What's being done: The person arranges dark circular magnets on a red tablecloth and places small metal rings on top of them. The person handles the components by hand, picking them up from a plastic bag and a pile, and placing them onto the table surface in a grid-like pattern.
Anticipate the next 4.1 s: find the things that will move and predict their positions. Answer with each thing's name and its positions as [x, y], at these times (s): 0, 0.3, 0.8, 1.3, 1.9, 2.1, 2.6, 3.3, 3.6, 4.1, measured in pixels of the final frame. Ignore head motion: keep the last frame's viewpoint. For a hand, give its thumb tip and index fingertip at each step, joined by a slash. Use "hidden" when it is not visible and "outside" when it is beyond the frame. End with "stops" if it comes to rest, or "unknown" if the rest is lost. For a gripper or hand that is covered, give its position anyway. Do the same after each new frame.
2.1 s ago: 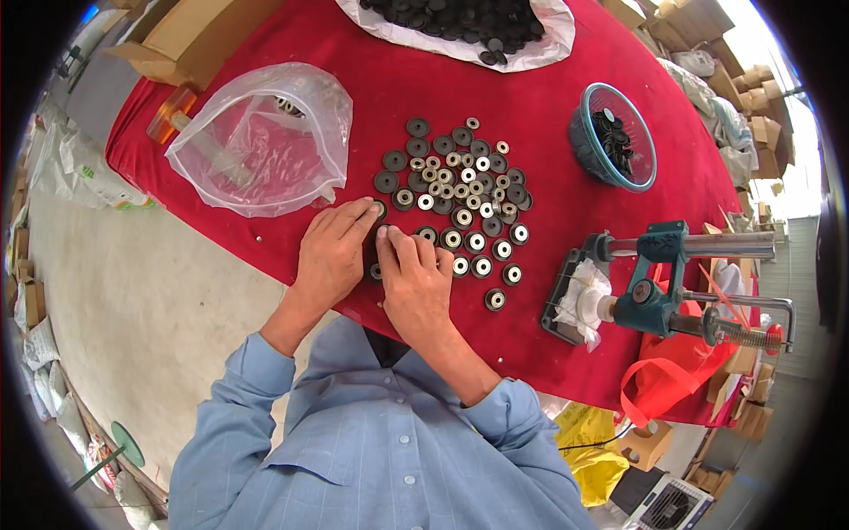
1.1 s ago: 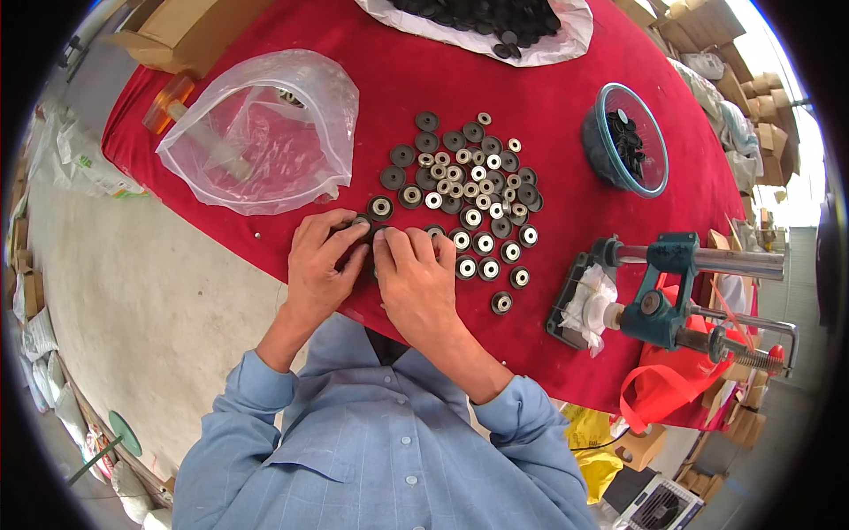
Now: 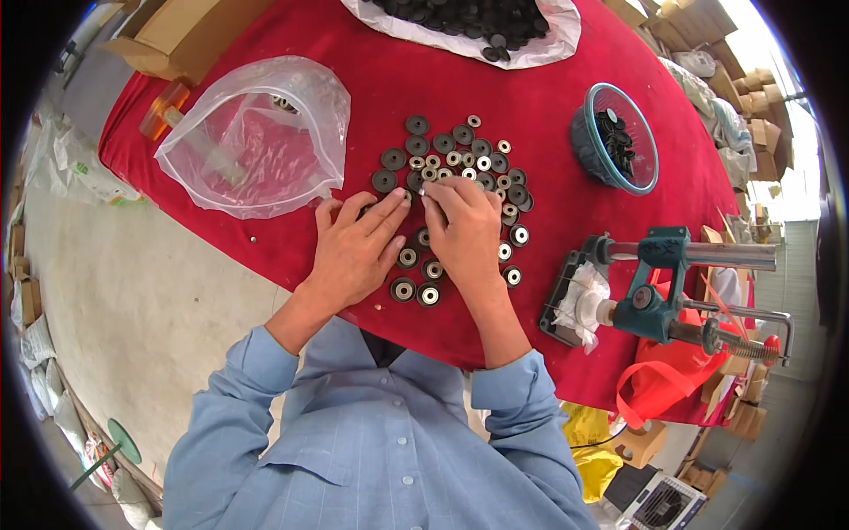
small metal ring: [423, 192] [389, 174] [382, 178] stops
small metal ring: [509, 209] [509, 209] [509, 209] [509, 209] [506, 214] [504, 215] [502, 219] [490, 230] stops
left hand: [397, 243]/[402, 204] [382, 237]/[389, 210] [349, 214]/[356, 197] [349, 216]/[357, 199] [351, 214]/[357, 199] [349, 215]/[357, 200] [350, 214]/[357, 203] stops
right hand: [427, 203]/[427, 191] [398, 182]/[393, 171] [387, 204]/[383, 181] [380, 217]/[382, 187] [487, 220]/[495, 200] [489, 223]/[496, 201] [496, 227]/[502, 213] [496, 256]/[492, 229] [509, 252]/[505, 227] [510, 233]/[508, 209]

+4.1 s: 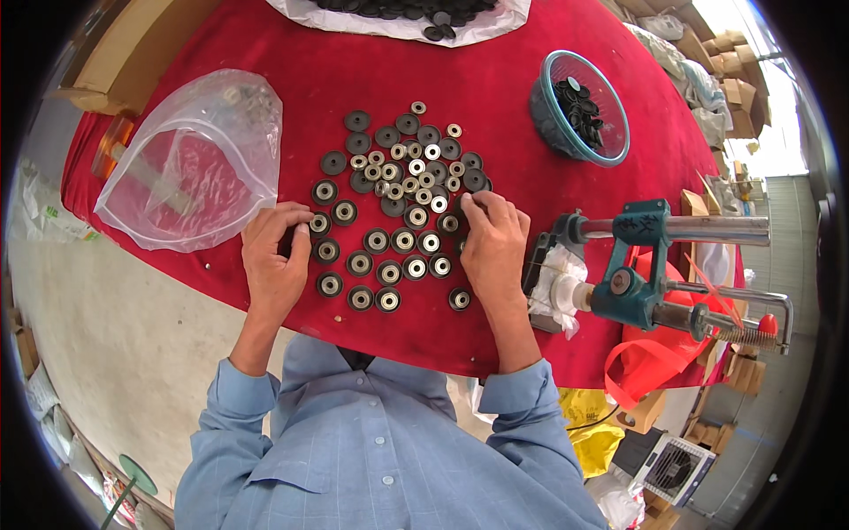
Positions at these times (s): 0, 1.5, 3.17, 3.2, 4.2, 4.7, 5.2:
small metal ring: [452, 184] [452, 184] [452, 184] [452, 184] [452, 184] [451, 191] [507, 184]
right hand: [473, 222]/[467, 197] [487, 208]/[503, 177] [481, 193]/[482, 184] [482, 194]/[481, 184] [480, 208]/[474, 190] [461, 199]/[460, 182] [500, 194]/[510, 184]

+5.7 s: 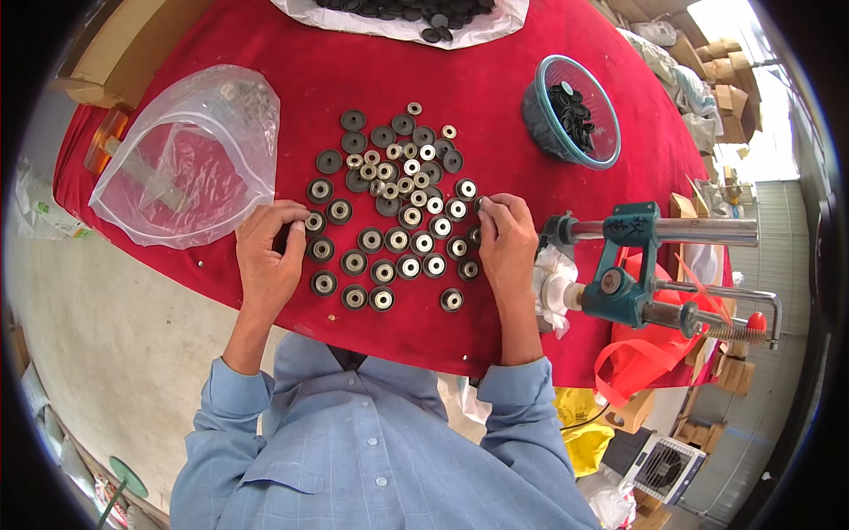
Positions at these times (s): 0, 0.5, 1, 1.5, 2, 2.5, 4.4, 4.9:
small metal ring: [418, 197] [418, 197] [418, 197] [418, 197] [419, 198] [473, 157] [465, 136] [451, 145]
right hand: [486, 218]/[486, 200] [462, 219]/[466, 197] [437, 205]/[443, 191] [442, 229]/[436, 203] [414, 204]/[425, 193] [468, 163]/[474, 153] [468, 141]/[466, 131] [458, 147]/[459, 142]

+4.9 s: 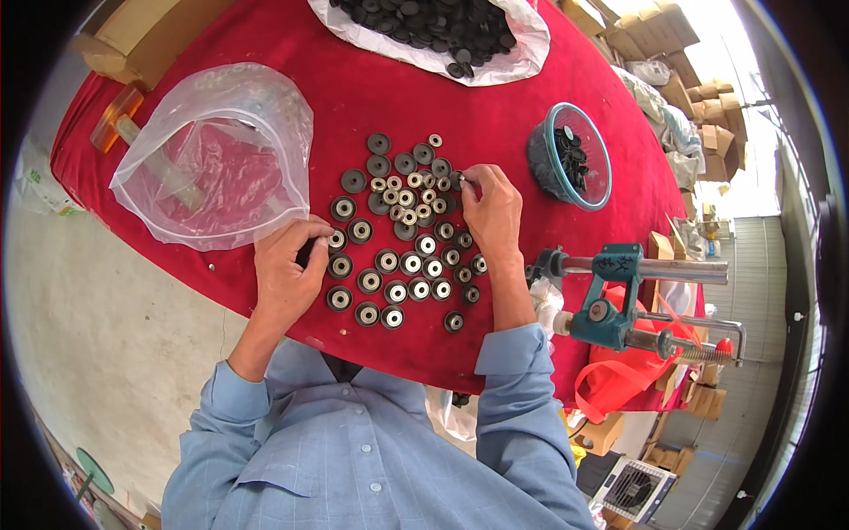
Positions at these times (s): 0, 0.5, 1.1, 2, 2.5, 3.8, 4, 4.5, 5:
small metal ring: [439, 205] [439, 205] [439, 205] [439, 194] [442, 172] [443, 169] [442, 169] hidden hidden
small metal ring: [435, 140] [435, 140] [435, 140] [435, 140] [435, 140] [435, 140] [435, 140] [430, 144] [418, 153]
left hand: [321, 240]/[327, 235] [319, 241]/[326, 236] [287, 165]/[288, 138] [313, 164]/[314, 157] [310, 164]/[310, 155] [314, 164]/[315, 157] [308, 157]/[308, 149] stops
right hand: [468, 180]/[469, 175] [465, 196]/[458, 183] [464, 187]/[465, 167] [445, 196]/[448, 184] [447, 175]/[448, 166] [454, 194]/[443, 168] [460, 176]/[448, 152] [435, 152]/[432, 139] [433, 172]/[422, 153]

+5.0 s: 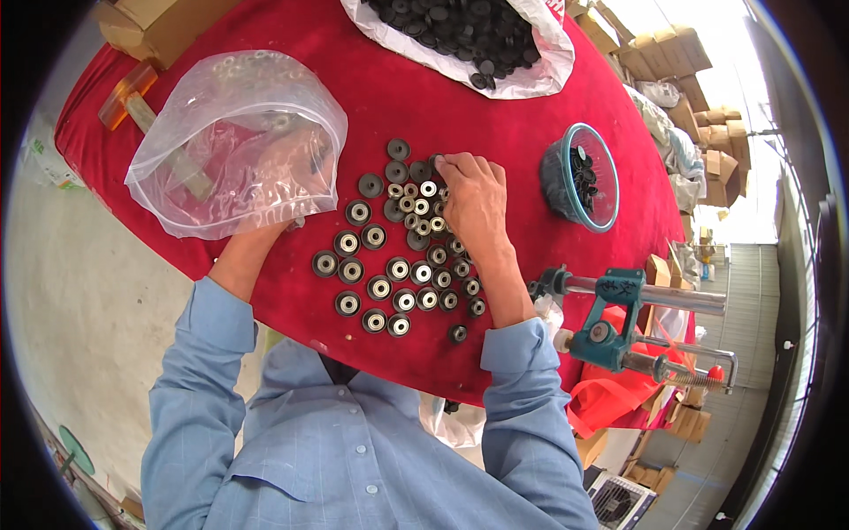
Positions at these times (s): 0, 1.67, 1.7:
right hand: [450, 183]/[441, 163] [434, 196]/[422, 174] [436, 193]/[423, 172]

